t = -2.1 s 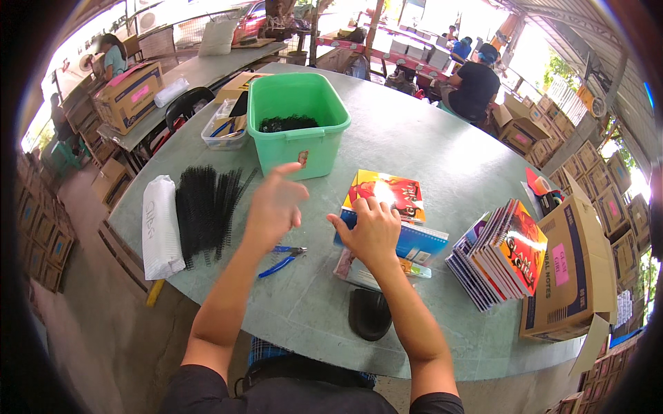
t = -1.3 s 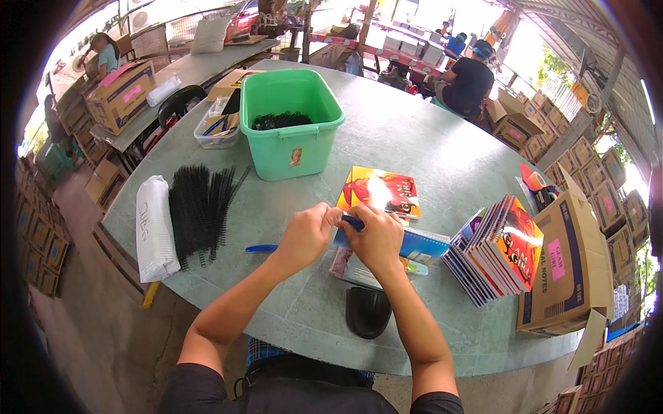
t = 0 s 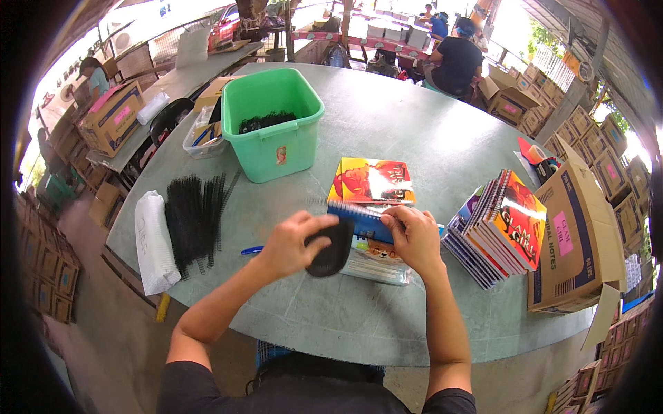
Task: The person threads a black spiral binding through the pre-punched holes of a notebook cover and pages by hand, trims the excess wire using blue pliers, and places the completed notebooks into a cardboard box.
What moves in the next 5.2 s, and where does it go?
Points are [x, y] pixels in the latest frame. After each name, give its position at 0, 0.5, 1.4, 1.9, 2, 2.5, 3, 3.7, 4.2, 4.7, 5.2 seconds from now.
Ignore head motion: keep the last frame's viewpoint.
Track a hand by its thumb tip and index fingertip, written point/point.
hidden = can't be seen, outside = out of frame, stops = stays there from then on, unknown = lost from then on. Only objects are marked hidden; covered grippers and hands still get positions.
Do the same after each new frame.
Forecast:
black rubber pad: [330, 248] [323, 241] [318, 288] [321, 233] [324, 225] [332, 229] [356, 230] [376, 203] [352, 218] [345, 216] [372, 251]
orange and blue notebook: [379, 225] [380, 227] [387, 228] [375, 225] [375, 224] [374, 226] [386, 228] [401, 233] [389, 226] [383, 226] [380, 225]
black spiral coil: [316, 203] [284, 211] [287, 212] [308, 195] [318, 194] [353, 210] [340, 194] hidden hidden hidden [371, 209]
left hand: [321, 243]/[327, 217] [312, 237]/[306, 216] [319, 280]/[317, 261] [314, 238]/[327, 216] [309, 226]/[320, 201] [316, 217]/[321, 189] [343, 222]/[358, 200] [356, 202]/[358, 163] [331, 202]/[327, 176] [324, 200]/[324, 173] [367, 245]/[385, 227]
right hand: [385, 220]/[388, 219] [375, 223]/[374, 212] [333, 219]/[341, 211] [386, 218]/[389, 215] [389, 222]/[392, 221] [382, 225]/[381, 221] [416, 233]/[417, 228] [418, 237]/[416, 227] [390, 226]/[394, 221] [389, 224]/[394, 218] [412, 231]/[411, 225]

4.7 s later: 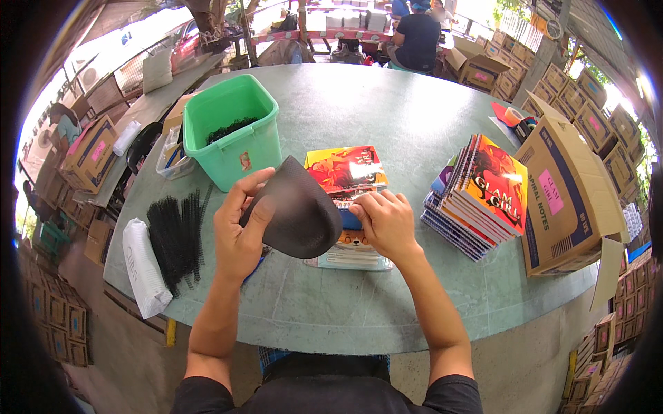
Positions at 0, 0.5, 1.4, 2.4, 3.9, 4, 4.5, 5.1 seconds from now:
black rubber pad: [296, 210] [339, 241] [356, 297] [347, 293] stops
blue-handled pliers: [256, 263] [256, 263] [256, 263] [256, 263] [262, 222] [254, 224] [255, 237] [240, 234]
orange and blue notebook: [348, 214] [346, 213] [337, 215] [328, 211] [335, 222] [333, 221] [333, 219] [317, 213]
black spiral coil: hidden [334, 199] [334, 204] [321, 199] [335, 213] [334, 212] [341, 214] [302, 195]
left hand: [271, 199]/[269, 172] [332, 236]/[347, 214] [363, 287]/[372, 270] [388, 225]/[391, 216] [279, 230]/[280, 222] [274, 230]/[270, 221] [275, 231]/[281, 236] [262, 233]/[269, 222]
right hand: [354, 211]/[358, 204] [380, 214]/[379, 208] [374, 216]/[373, 195] [389, 225]/[387, 212] [287, 205]/[266, 202] [286, 204]/[276, 197] [287, 206]/[291, 199] [279, 151]/[275, 114]

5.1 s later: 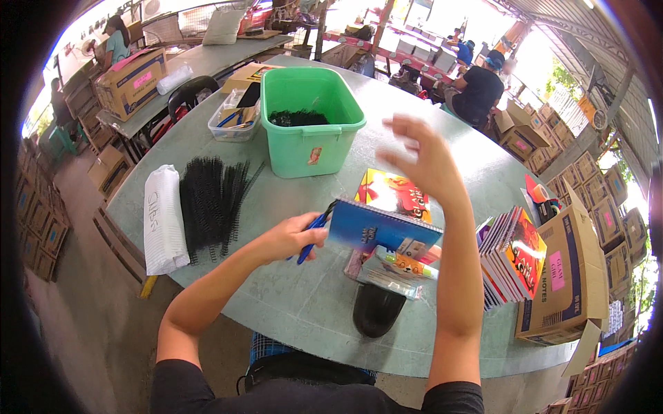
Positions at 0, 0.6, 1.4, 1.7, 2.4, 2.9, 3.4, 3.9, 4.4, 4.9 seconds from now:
blue-handled pliers: [315, 229] [330, 235] [334, 242] [322, 244] [320, 240] [322, 241] [334, 247] stops
orange and blue notebook: [383, 231] [579, 183] [521, 247] [523, 248] stops
orange and blue notebook: hidden [388, 215] [388, 215] [388, 215] [388, 215] [399, 201] [405, 198] [414, 240] [396, 239] [411, 244]
orange and blue notebook: [395, 195] [395, 195] [395, 195] [395, 195] [395, 195] [399, 192] [408, 178] [414, 227] [396, 227] [424, 237]
black spiral coil: [388, 213] [579, 180] [501, 224] [503, 228] [512, 230] stops
black spiral coil: hidden hidden hidden hidden hidden hidden hidden hidden [245, 193] [228, 186]
left hand: [327, 233]/[328, 222] [331, 240]/[331, 226] [330, 254]/[328, 232] [315, 256]/[312, 231] [325, 259]/[319, 234] [326, 257]/[319, 232] [379, 198]/[373, 179] [392, 217]/[378, 185] [251, 224]/[240, 221] [245, 182]/[243, 173]
right hand: [383, 166]/[389, 130] [588, 224]/[592, 214] [547, 238]/[556, 233] [544, 241]/[554, 233] [371, 223]/[357, 197] [384, 211]/[368, 199] [449, 208]/[477, 184] [448, 247]/[449, 243] [451, 230]/[440, 235] [379, 234]/[382, 216]

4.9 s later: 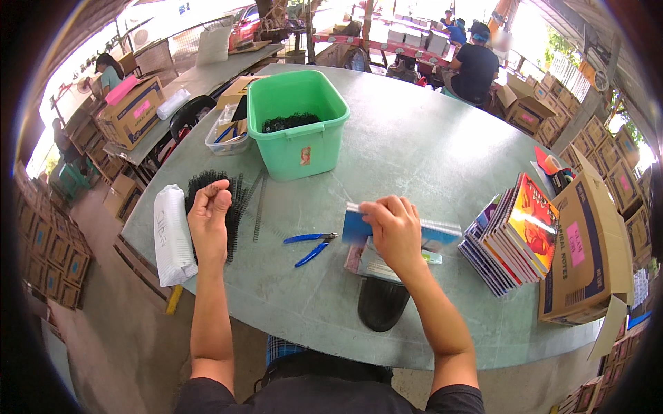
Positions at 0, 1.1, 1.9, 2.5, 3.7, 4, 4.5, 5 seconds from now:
black rubber pad: [382, 304] [382, 304] [368, 264] [338, 205] [385, 243] [391, 206] [416, 229] [388, 306]
orange and blue notebook: [402, 232] [401, 229] [402, 230] [389, 226] [410, 236] [411, 234] [406, 231] [392, 232]
orange and blue notebook: [420, 224] [408, 211] stops
black spiral coil: [215, 197] [318, 207] [339, 206] [370, 213] [409, 226] [384, 218] [338, 204] [383, 216]
left hand: [230, 191]/[228, 183] [325, 212]/[321, 201] [358, 269]/[353, 252] [334, 216]/[340, 190] [376, 240]/[394, 224] [388, 219]/[402, 194] [408, 236]/[422, 219] [408, 269]/[415, 257]
right hand: [369, 225]/[369, 207] [356, 215]/[355, 204] [386, 217]/[391, 210] [392, 220]/[392, 218] [429, 232]/[426, 228] [444, 228]/[426, 227] [455, 228]/[428, 226] [433, 241]/[430, 232]

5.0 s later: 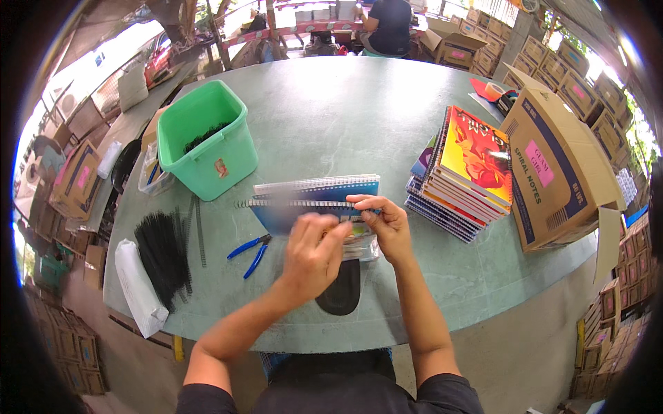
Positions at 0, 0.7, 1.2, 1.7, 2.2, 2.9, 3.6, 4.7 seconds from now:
blue-handled pliers: [253, 250] [253, 250] [253, 250] [253, 250] [253, 250] [253, 250] [240, 232] [249, 229]
orange and blue notebook: [313, 217] [310, 216] [308, 212] [305, 215] [299, 214] [304, 215] [318, 212] [320, 213]
black spiral coil: [298, 204] [298, 203] [295, 201] [295, 204] [294, 205] [294, 203] [304, 199] [316, 206]
left hand: [345, 250]/[348, 234] [375, 219]/[374, 210] [372, 221]/[375, 206] [362, 215]/[366, 203] [359, 217]/[363, 203] [372, 221]/[366, 211] [255, 242]/[258, 236] [260, 231]/[263, 234]
right hand: [361, 212]/[356, 203] [372, 218]/[366, 207] [370, 215]/[365, 209] [366, 215]/[364, 213] [367, 214]/[366, 210] [370, 216]/[372, 205] [263, 199]/[250, 188] [264, 205]/[261, 191]

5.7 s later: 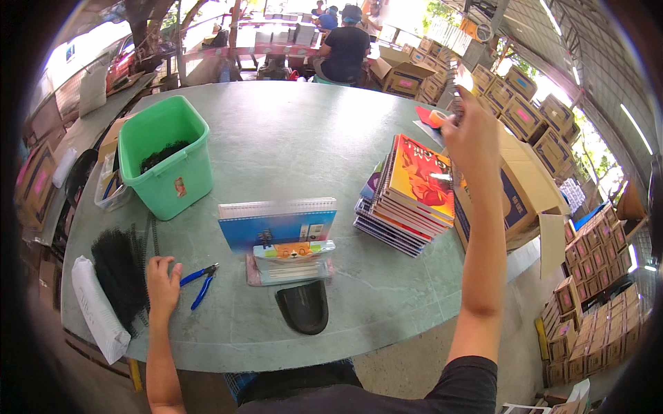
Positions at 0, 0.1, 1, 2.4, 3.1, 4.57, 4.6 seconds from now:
black rubber pad: [302, 307] [302, 307] [302, 307] [302, 307] [229, 279] [251, 256] [251, 243]
orange and blue notebook: [459, 114] [467, 149] [422, 175] stops
orange and blue notebook: [278, 224] [278, 224] [279, 222] [280, 232] [265, 233] [283, 230] [284, 230]
black spiral coil: [421, 150] [431, 144] [392, 162] stops
black spiral coil: [155, 243] [158, 240] hidden [210, 232] [207, 235] [257, 218] [266, 219]
left hand: [180, 267]/[172, 260] [173, 263]/[165, 256] [164, 215]/[159, 197] [215, 237]/[211, 232] [221, 262]/[218, 241] [238, 246]/[252, 220] [234, 239]/[247, 212]
right hand: [446, 115]/[458, 110] [422, 131]/[436, 130] [255, 217]/[258, 193] [235, 230]/[236, 219] [266, 225]/[270, 222] [305, 229]/[303, 223] [305, 229]/[304, 223]

